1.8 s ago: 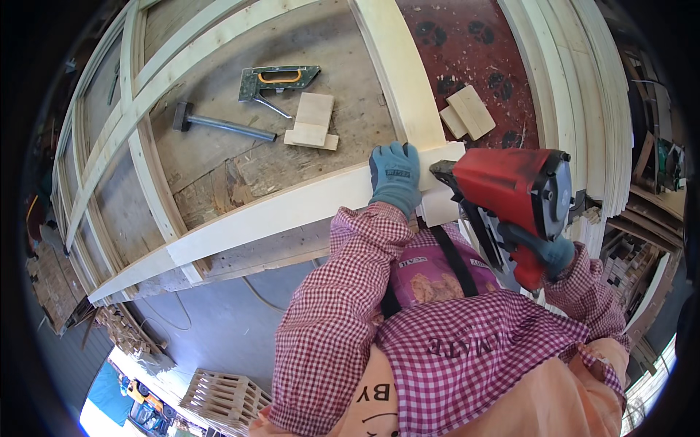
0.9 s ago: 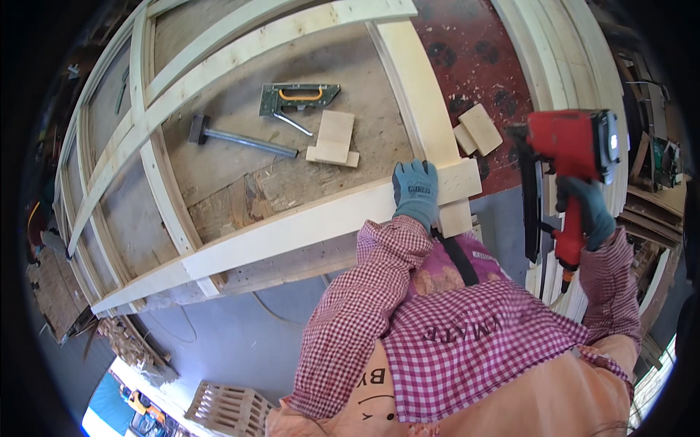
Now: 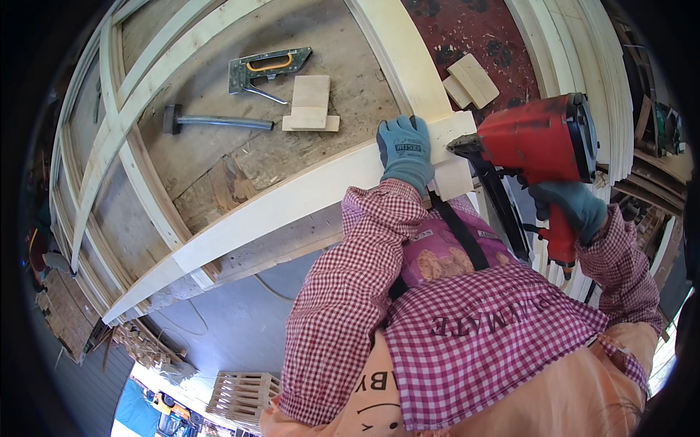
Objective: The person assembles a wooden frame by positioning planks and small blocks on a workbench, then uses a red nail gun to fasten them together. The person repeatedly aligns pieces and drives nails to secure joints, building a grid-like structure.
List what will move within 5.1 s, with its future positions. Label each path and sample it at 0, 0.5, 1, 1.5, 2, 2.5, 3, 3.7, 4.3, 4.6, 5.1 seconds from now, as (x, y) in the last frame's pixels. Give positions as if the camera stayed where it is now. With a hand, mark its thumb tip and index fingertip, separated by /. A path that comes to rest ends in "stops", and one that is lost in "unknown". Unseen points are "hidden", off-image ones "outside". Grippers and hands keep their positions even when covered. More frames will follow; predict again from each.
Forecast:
red nail gun: (534, 153) (540, 87) (441, 40) (447, 47) (445, 41) (434, 34) stops
strip of silver nails: hidden hidden hidden hidden hidden (108, 70) (108, 70) (82, 112) (248, 262) (418, 274) (462, 57)
strip of silver nails: hidden hidden hidden hidden hidden (98, 108) (98, 108) (76, 147) (225, 243) (259, 228) (395, 79)
left hand: (424, 160)/(411, 126) (432, 163)/(407, 116) (427, 131)/(389, 92) (418, 134)/(399, 91) (295, 201)/(260, 188) (157, 241)/(141, 246) (140, 207)/(127, 212) (140, 204)/(127, 209) (218, 247)/(242, 228) (279, 225)/(284, 216) (397, 103)/(382, 66)
right hand: (537, 192)/(531, 196) (554, 111)/(555, 119) (453, 50)/(448, 59) (446, 58)/(449, 62) (472, 68)/(484, 42) (246, 39)/(239, 17) (103, 107)/(93, 109) (76, 143)/(77, 131) (233, 277)/(250, 258) (404, 300)/(417, 276) (455, 81)/(473, 44)

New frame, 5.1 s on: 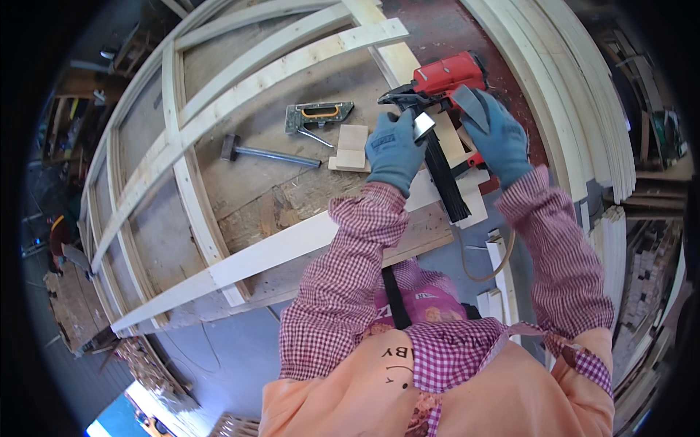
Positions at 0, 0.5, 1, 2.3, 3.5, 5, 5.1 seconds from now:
red nail gun: (451, 87) (467, 88) (460, 97) stops
strip of silver nails: (470, 107) (408, 78) (398, 61) (429, 139) (420, 122) stops
strip of silver nails: (422, 126) (451, 174) (474, 219) hidden (463, 171) (442, 163) (442, 163)
left hand: (424, 144)/(412, 116) (442, 133)/(422, 115) (465, 227)/(459, 213) (461, 226)/(460, 215) (467, 223)/(465, 219) (467, 224)/(462, 206) (467, 224)/(461, 205)
right hand: (465, 124)/(476, 94) (409, 83)/(403, 61) (402, 80)/(404, 54) (453, 161)/(444, 135) (472, 209)/(472, 193) (482, 156)/(480, 134) (490, 141)/(492, 120)

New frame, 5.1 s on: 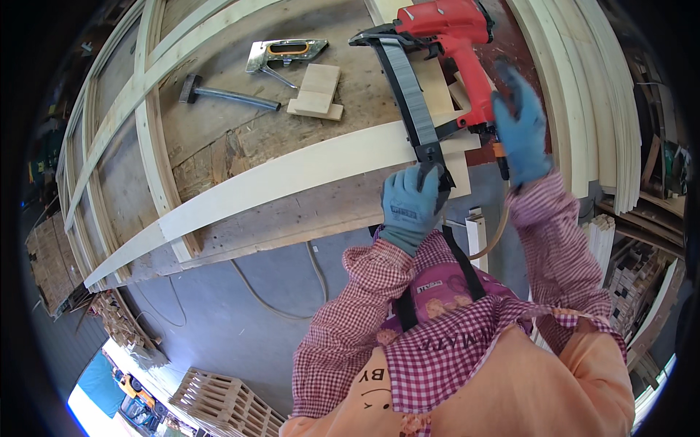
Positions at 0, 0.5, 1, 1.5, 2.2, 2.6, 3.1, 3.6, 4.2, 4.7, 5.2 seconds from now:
red nail gun: (446, 39) (454, 37) (568, 128) (530, 157) (567, 170) (567, 94) (557, 81) outside stops
stepped wooden spacer block: hidden hidden hidden hidden (477, 88) (477, 88) (477, 88) (477, 88) (476, 100) (468, 109) (472, 73)
long pale wooden plank: (122, 103) (122, 103) (122, 103) (122, 103) (122, 103) (122, 103) (133, 93) (159, 58) (175, 49) (160, 55) (168, 51)
left hand: (443, 195)/(439, 171) (419, 190)/(393, 126) (399, 168)/(387, 118) (398, 168)/(386, 118) (404, 172)/(389, 122) (387, 162)/(375, 110) (329, 11)/outside outside outside outside outside
right hand: (486, 99)/(492, 75) (455, 62)/(456, 61) (577, 175)/(566, 165) (533, 206)/(526, 188) (563, 220)/(555, 212) (552, 121)/(553, 131) (562, 104)/(564, 99) outside (478, 131)/(486, 99) (471, 138)/(485, 101) (478, 96)/(494, 56)

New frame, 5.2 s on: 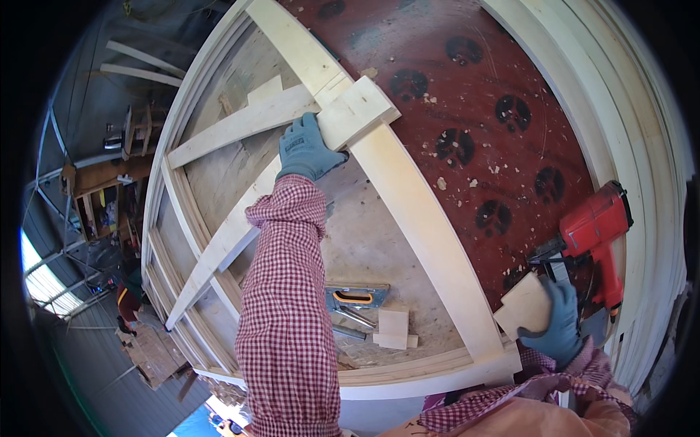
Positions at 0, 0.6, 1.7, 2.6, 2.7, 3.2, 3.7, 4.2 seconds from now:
stepped wooden spacer block: (524, 306) (416, 76) (390, 75) (394, 74) stops
right hand: (527, 325)/(551, 273) (411, 92)/(445, 58) (394, 70)/(405, 58) (396, 70)/(405, 55) (397, 70)/(403, 55) (400, 71)/(409, 51) (399, 72)/(400, 61) (400, 73)/(399, 63)

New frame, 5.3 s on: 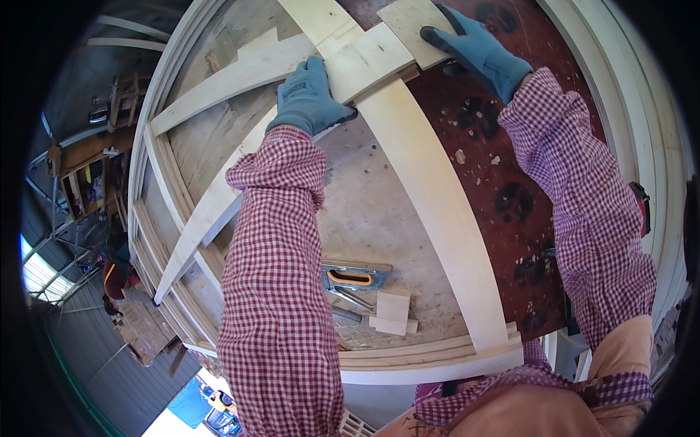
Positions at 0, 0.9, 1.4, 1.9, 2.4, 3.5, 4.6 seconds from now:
red nail gun: (640, 210) (640, 210) (640, 210) (607, 231) (592, 252) (351, 22) (598, 292)
stepped wooden spacer block: (418, 31) (412, 32) (536, 111) stops
long pale wooden plank: (211, 213) (211, 213) (213, 209) (193, 224) (189, 236) (187, 235) (167, 168)
left hand: (351, 111)/(319, 66) (348, 113)/(317, 68) (345, 113)/(316, 68) (356, 108)/(323, 63) (362, 105)/(331, 60) (364, 103)/(333, 61) (489, 111)/(492, 52)
right hand: (420, 30)/(417, 12) (416, 33)/(418, 16) (626, 174)/(636, 138) (607, 260)/(620, 237) (588, 284)/(583, 266) (466, 83)/(456, 86) (583, 313)/(585, 291)

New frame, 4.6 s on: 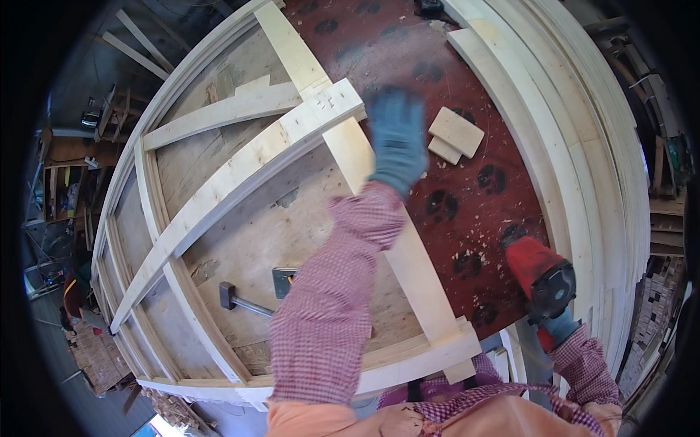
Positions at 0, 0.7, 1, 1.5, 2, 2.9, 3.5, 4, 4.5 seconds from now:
red nail gun: (541, 279) (535, 250) (544, 213) (432, 357) (341, 423) (217, 424) (168, 419) (139, 398) (137, 363)
stepped wooden spacer block: (455, 135) (462, 211) (394, 399) outside outside outside outside (162, 414) (144, 390)
left hand: (412, 143)/(411, 98) (475, 236)/(449, 194) (403, 404)/(363, 395) outside outside outside outside (159, 415)/(161, 412) (142, 391)/(144, 388)
right hand: (533, 303)/(531, 285) (527, 276)/(535, 247) (535, 222)/(534, 218) (395, 381)/(396, 378) (334, 416)/(335, 414) (227, 431)/(226, 423) (174, 424)/(173, 420) (144, 402)/(142, 397) (141, 366)/(134, 359)

